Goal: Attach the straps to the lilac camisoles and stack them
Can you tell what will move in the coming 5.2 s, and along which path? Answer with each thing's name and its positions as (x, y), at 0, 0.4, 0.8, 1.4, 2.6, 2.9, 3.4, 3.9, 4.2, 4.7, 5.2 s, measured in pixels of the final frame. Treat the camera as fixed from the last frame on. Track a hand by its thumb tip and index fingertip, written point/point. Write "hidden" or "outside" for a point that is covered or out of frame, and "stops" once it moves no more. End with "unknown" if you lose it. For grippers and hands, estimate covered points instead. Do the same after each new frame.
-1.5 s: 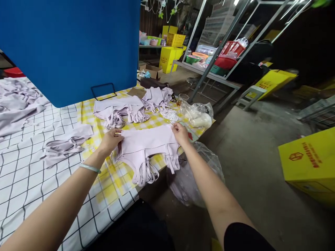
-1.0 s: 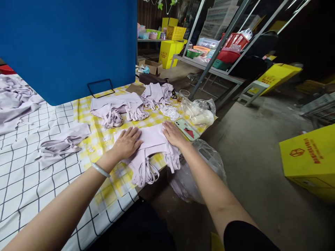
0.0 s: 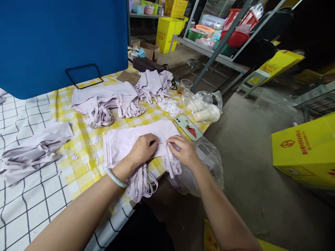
lilac camisole: (137, 138) (136, 138) (142, 141) (148, 154) stops
lilac camisole: (36, 151) (36, 151) (36, 151) (36, 151) outside hidden outside hidden outside outside outside
left hand: (156, 142)/(161, 144) (160, 140)/(166, 135) (165, 142)/(168, 133) (100, 150)/(105, 138) unknown
right hand: (169, 142)/(165, 144) (164, 155)/(170, 155) (172, 168)/(170, 166) (149, 183)/(154, 172) outside outside outside/(21, 242) unknown

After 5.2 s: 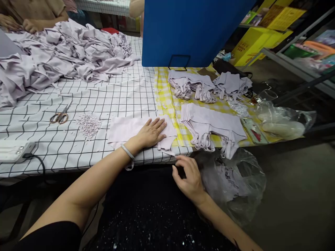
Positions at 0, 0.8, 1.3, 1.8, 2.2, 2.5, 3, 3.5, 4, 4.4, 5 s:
lilac camisole: (140, 132) (143, 133) (143, 135) (131, 138) (141, 134) (141, 133) (141, 132) (146, 148) (146, 158) (147, 111) (147, 144)
left hand: (166, 136)/(168, 124) (159, 129)/(162, 123) (131, 178)/(132, 167) (106, 151)/(111, 148) (111, 126)/(108, 128) (117, 123)/(111, 124) (111, 125)/(111, 125) (109, 165)/(117, 161) (94, 164)/(100, 162) (90, 127)/(90, 125) (108, 159)/(117, 152)
right hand: (175, 164)/(174, 162) (174, 168)/(176, 162) (126, 138)/(119, 129) (148, 120)/(145, 109) (179, 121)/(176, 119) (165, 118)/(169, 118) (167, 122)/(166, 118) (182, 150)/(173, 149) (190, 147)/(189, 144) (198, 112)/(197, 110) (183, 151)/(174, 146)

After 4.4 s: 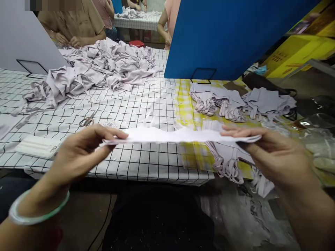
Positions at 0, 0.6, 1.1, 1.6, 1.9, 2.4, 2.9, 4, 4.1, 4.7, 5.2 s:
lilac camisole: (175, 136) (164, 161) (162, 160) (224, 207) (310, 193) (253, 143) (249, 140) (250, 150) stops
lilac camisole: hidden hidden hidden hidden hidden hidden hidden hidden hidden (140, 94) (180, 145)
left hand: (117, 144)/(117, 143) (124, 169)/(134, 165) (124, 168)/(132, 165) (149, 160)/(150, 157) (258, 152)/(236, 148) (232, 123)/(224, 121) (225, 117)/(225, 112) (146, 111)/(140, 102) (142, 110)/(136, 101) (149, 113)/(139, 98) (149, 122)/(145, 123)
right hand: (233, 140)/(231, 138) (203, 174)/(194, 167) (201, 174)/(192, 169) (332, 200)/(301, 178) outside (286, 142)/(282, 146) (291, 141)/(292, 135) (144, 104)/(140, 102) (133, 95)/(128, 92) (147, 104)/(149, 108) (174, 109)/(178, 108)

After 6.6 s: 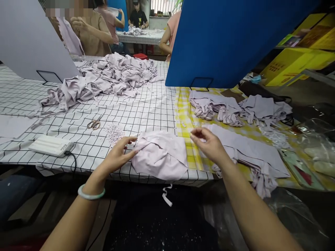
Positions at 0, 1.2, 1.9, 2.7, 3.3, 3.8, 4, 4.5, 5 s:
lilac camisole: (160, 155) (155, 221) (161, 153) (162, 151) (162, 160) (159, 159) (159, 159) (163, 149) (163, 151)
left hand: (137, 150)/(138, 140) (98, 206)/(101, 212) (121, 143)/(121, 141) (127, 148)/(128, 150) (138, 148)/(142, 147) (133, 142)/(134, 137) (133, 141)/(135, 140) (134, 134)/(137, 127) (136, 152)/(144, 146)

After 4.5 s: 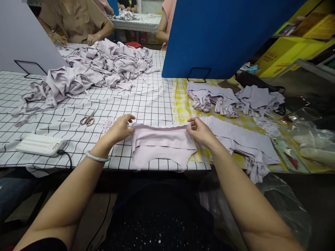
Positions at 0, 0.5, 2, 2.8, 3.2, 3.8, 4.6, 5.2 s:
lilac camisole: (162, 145) (162, 147) (164, 146) (164, 146) (163, 146) (160, 142) (157, 138) (155, 138)
left hand: (132, 130)/(134, 123) (134, 149)/(142, 143) (219, 180)/(221, 187) (203, 175)/(200, 175) (201, 180)/(198, 178) (186, 165)/(186, 166) (170, 145)/(173, 147) (170, 145)/(172, 147)
right hand: (189, 131)/(189, 126) (195, 166)/(192, 169) (226, 168)/(215, 173) (201, 176)/(199, 188) (196, 178)/(201, 192) (187, 162)/(192, 178) (177, 147)/(175, 151) (175, 145)/(174, 148)

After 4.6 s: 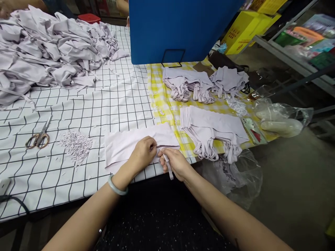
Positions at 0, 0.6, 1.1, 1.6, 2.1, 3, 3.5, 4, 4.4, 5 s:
lilac camisole: (137, 144) (136, 144) (136, 144) (137, 147) (143, 149) (142, 146) (144, 161) (140, 160) (132, 165) (133, 172)
left hand: (153, 147)/(157, 149) (154, 147)/(155, 150) (154, 148)/(156, 151) (158, 144)/(163, 139) (155, 142)/(157, 132) (170, 146)/(170, 132) (112, 186)/(124, 180) (126, 195)/(131, 186) (126, 193)/(132, 187) (107, 196)/(108, 188)
right hand: (161, 150)/(159, 155) (159, 148)/(158, 151) (159, 148)/(158, 152) (165, 152)/(163, 155) (186, 180)/(184, 173) (178, 193)/(177, 190) (125, 205)/(122, 191) (136, 234)/(131, 229) (126, 184)/(121, 173) (107, 195)/(116, 199)

